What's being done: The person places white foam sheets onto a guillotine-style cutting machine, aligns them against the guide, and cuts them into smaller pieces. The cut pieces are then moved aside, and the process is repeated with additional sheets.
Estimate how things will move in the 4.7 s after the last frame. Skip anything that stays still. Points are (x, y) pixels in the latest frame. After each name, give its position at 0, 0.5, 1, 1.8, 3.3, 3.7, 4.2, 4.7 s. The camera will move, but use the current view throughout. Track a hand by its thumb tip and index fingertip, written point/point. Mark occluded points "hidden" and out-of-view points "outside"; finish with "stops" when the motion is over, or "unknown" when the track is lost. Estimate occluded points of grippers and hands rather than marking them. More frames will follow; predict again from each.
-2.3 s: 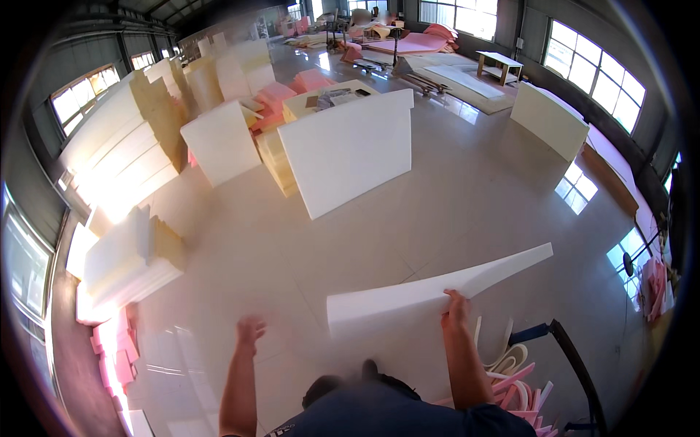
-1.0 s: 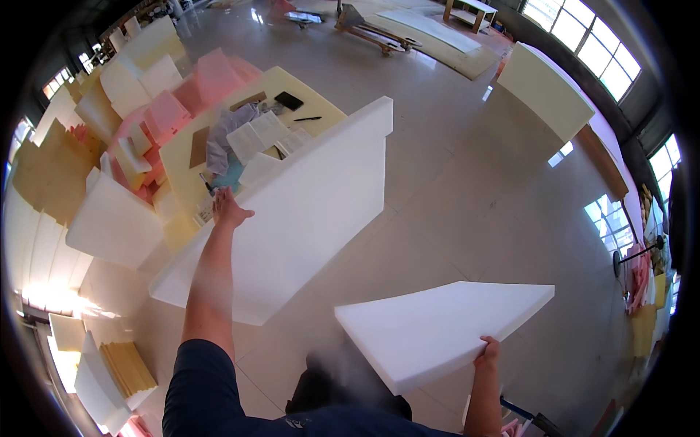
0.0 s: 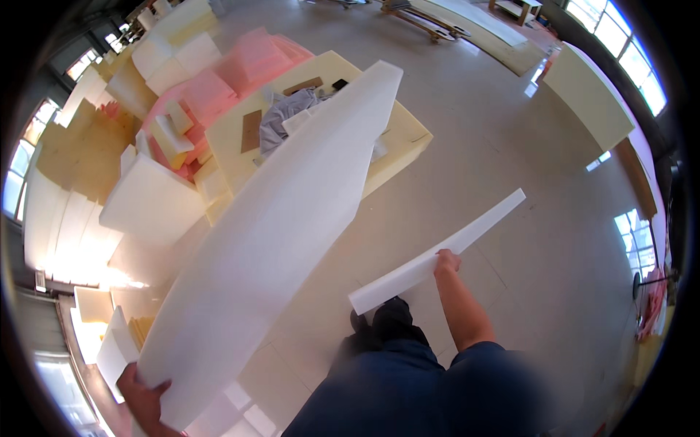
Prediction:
smaller white foam sheet: (435, 256) (379, 226) (354, 222) (284, 357) hidden hidden hidden hidden
large white foam sheet with notched edge: (268, 246) (241, 366) (236, 413) outside hidden hidden hidden hidden
right hand: (440, 252)/(444, 254) (381, 221)/(388, 225) (357, 210)/(360, 218) (274, 436)/(270, 436) outside outside outside unknown

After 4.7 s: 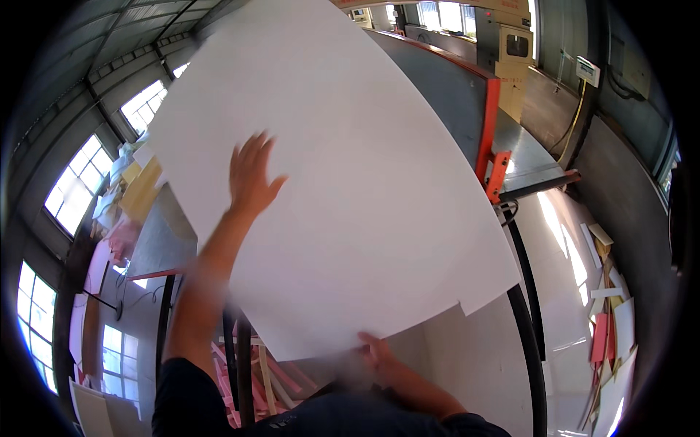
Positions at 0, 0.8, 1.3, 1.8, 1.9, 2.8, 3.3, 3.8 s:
large white foam sheet with notched edge: (334, 191) (330, 182) (337, 167) (340, 167) (338, 166) (342, 184) (335, 174) (306, 94)
left hand: (275, 177)/(265, 144) (271, 240)/(266, 232) (280, 219)/(278, 215) (281, 290)/(278, 284) (286, 292)/(284, 292) (291, 256)/(288, 253) (279, 270)/(273, 266) (236, 146)/(234, 136)
right hand: (358, 335)/(354, 330) (365, 249)/(364, 254) (368, 226)/(365, 230) (367, 216)/(370, 220) (366, 209)/(370, 213) (368, 211)/(373, 215) (361, 183)/(362, 187) (334, 70)/(342, 69)

